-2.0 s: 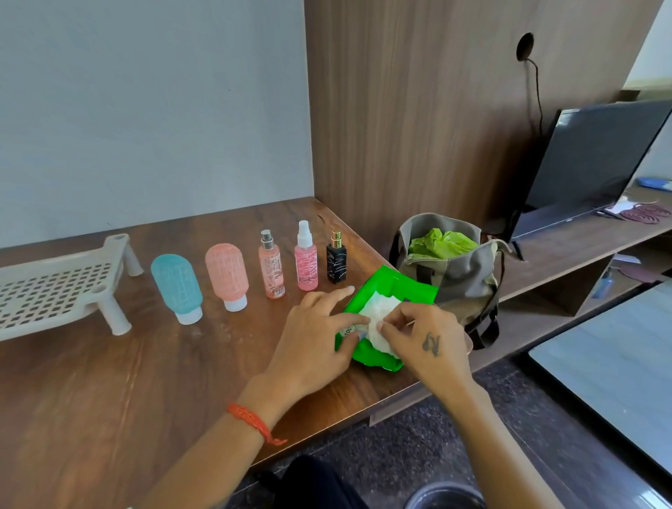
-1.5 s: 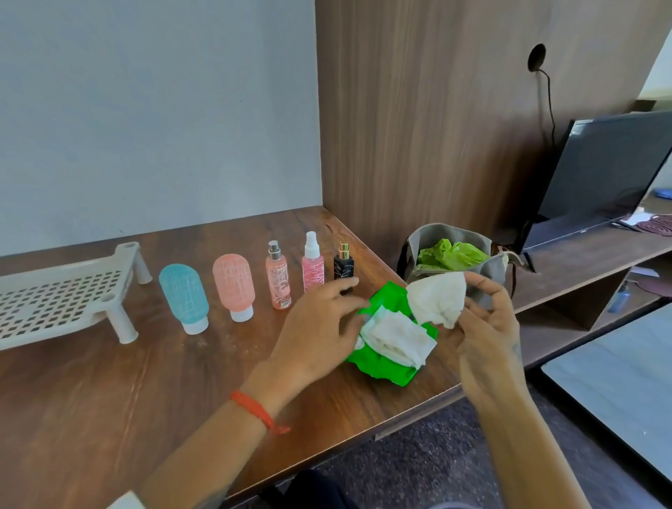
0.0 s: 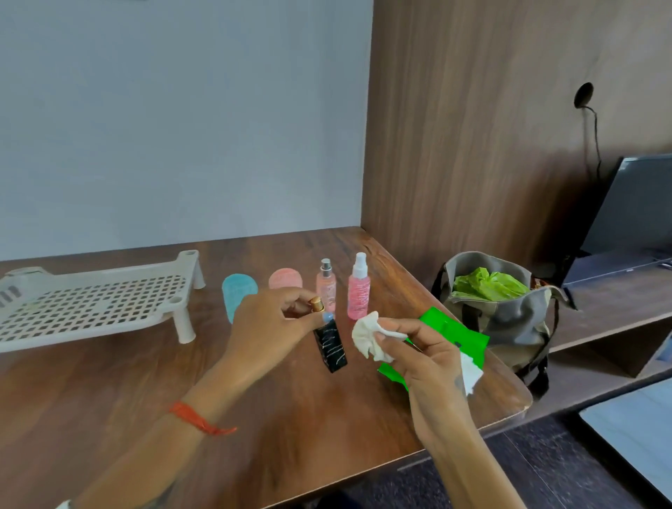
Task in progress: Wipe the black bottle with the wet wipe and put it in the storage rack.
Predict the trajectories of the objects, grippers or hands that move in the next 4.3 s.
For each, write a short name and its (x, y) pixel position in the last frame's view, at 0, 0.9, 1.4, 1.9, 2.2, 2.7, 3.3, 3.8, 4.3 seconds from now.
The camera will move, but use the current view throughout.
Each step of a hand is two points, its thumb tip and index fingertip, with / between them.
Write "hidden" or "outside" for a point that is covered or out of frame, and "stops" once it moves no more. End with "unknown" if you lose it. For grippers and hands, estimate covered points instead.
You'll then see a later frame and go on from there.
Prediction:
white wet wipe: (371, 336) (271, 343) (268, 342) (265, 346) (271, 344) (271, 352) (277, 356) (277, 361) (281, 364)
black bottle with gold sprayer: (330, 342) (280, 370) (279, 371) (280, 375) (280, 370) (278, 370) (280, 365) stops
left hand: (330, 313)/(326, 304) (276, 327)/(273, 331) stops
right hand: (377, 338)/(378, 329) (274, 353)/(267, 339) (277, 352)/(268, 346) (270, 357)/(262, 356) (279, 355)/(269, 345) (278, 359)/(270, 350) (284, 367)/(278, 358) (281, 371)/(276, 367) (286, 374)/(280, 371)

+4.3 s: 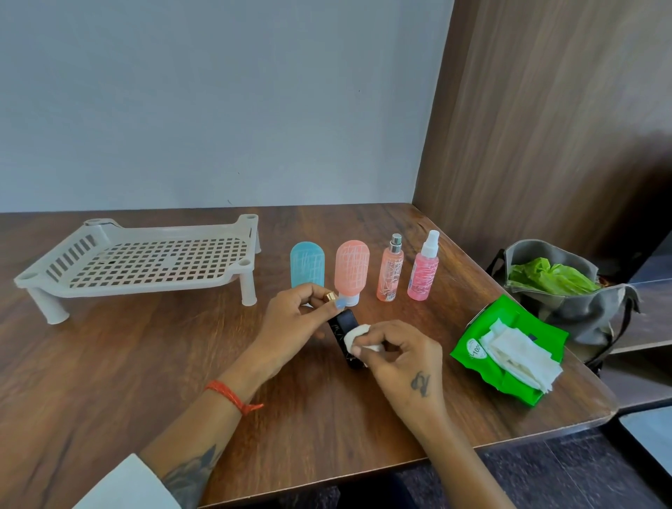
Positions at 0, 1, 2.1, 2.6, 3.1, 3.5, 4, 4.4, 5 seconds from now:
white wet wipe: (358, 338) (351, 337) (367, 315) (362, 323) (362, 324) (370, 319) (372, 344) (359, 351) (349, 303)
left hand: (343, 300)/(340, 302) (342, 298)/(337, 301) (343, 300)/(338, 301) (343, 300)/(338, 301) (343, 299)/(338, 302) (343, 299)/(337, 301) (341, 298)/(337, 299) (337, 297)/(337, 295) (336, 298)/(341, 278)
right hand: (356, 347)/(355, 344) (352, 346)/(350, 343) (370, 328)/(367, 314) (367, 335)/(362, 325) (372, 337)/(364, 330) (377, 333)/(370, 322) (387, 350)/(379, 355) (369, 359)/(364, 367) (364, 313)/(349, 296)

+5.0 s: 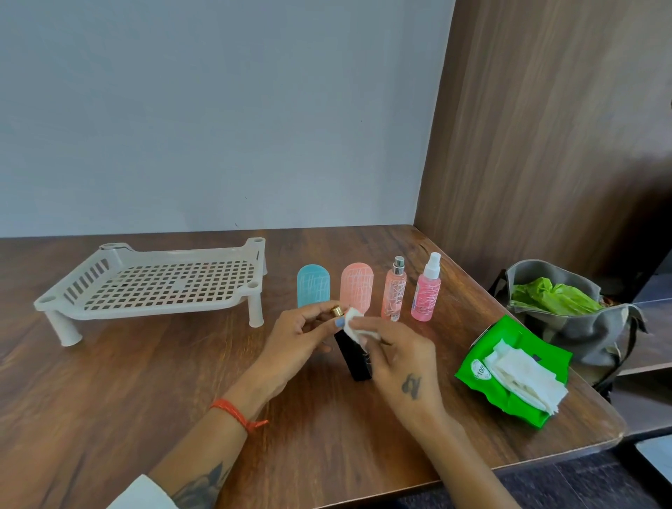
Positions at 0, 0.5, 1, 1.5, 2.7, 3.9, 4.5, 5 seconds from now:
white wet wipe: (355, 324) (365, 324) (363, 325) (367, 330) (364, 337) (361, 332) (369, 334) (365, 356)
right hand: (370, 334)/(355, 317) (379, 336)/(368, 312) (370, 336)/(362, 314) (372, 339)/(368, 325) (369, 348)/(363, 336) (372, 345)/(364, 331) (377, 344)/(366, 336) (373, 368)/(364, 368)

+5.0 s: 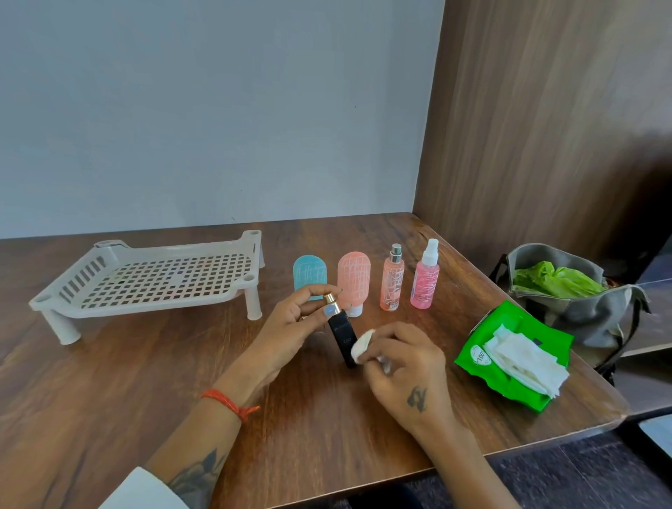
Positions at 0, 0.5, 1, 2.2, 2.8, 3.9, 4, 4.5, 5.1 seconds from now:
white wet wipe: (363, 345) (349, 323) (343, 316) (346, 320) (349, 322) (354, 362) (362, 364) (345, 348) (354, 319)
right hand: (371, 357)/(362, 357) (354, 332)/(348, 315) (357, 324)/(346, 308) (358, 331)/(346, 309) (360, 332)/(347, 311) (358, 370)/(351, 365) (366, 370)/(356, 367) (350, 354)/(339, 343) (370, 322)/(354, 308)

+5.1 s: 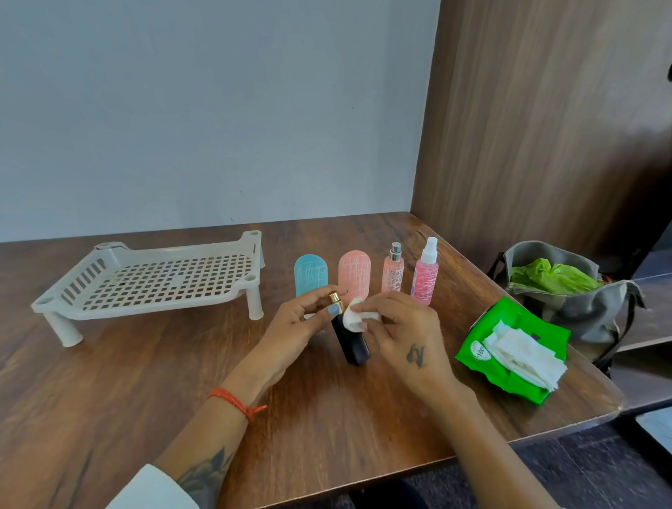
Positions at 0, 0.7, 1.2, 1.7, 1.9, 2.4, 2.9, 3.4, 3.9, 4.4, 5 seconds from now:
white wet wipe: (356, 317) (358, 310) (363, 317) (356, 332) (369, 351) (347, 312) (346, 317) (361, 323) (357, 348) (345, 326) (351, 315)
right hand: (371, 320)/(356, 306) (373, 310)/(358, 306) (371, 315)/(356, 306) (365, 340)/(356, 332) (376, 357)/(368, 349) (361, 317)/(348, 306) (359, 320)/(345, 305) (366, 317)/(355, 306) (364, 353)/(357, 349) (345, 328)/(339, 314) (362, 316)/(350, 306)

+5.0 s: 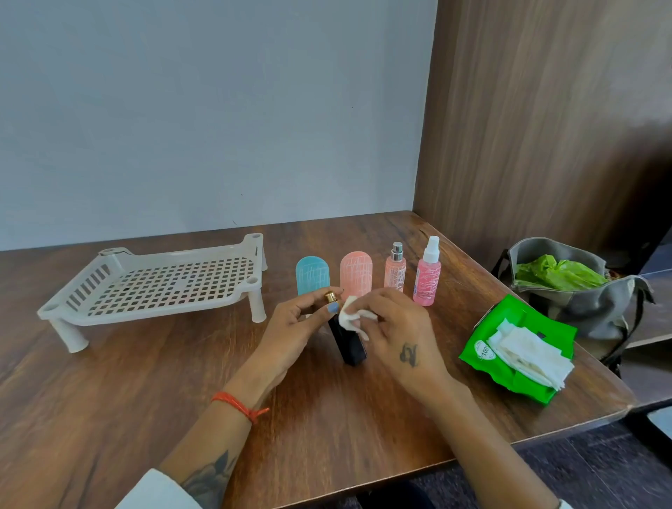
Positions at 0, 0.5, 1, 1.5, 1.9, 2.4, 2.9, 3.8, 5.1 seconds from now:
white wet wipe: (353, 316) (366, 359) (350, 344) (348, 314) (362, 318) (351, 353) (367, 342) (382, 331) (351, 304)
black bottle with gold sprayer: (346, 337) (345, 335) (341, 330) (344, 339) (344, 339) (339, 334) (341, 316) (343, 324) (350, 340)
left hand: (340, 304)/(346, 287) (337, 305)/(343, 286) (336, 305)/(343, 285) (339, 307)/(347, 287) (339, 310)/(347, 288) (344, 311)/(344, 282) (342, 323)/(331, 279) (346, 326)/(339, 297) (359, 342)/(342, 289)
right hand: (365, 317)/(352, 307) (375, 362)/(357, 362) (359, 351)/(343, 345) (363, 316)/(347, 308) (365, 313)/(358, 304) (359, 359)/(346, 353) (367, 343)/(366, 333) (384, 326)/(383, 319) (356, 293)/(339, 295)

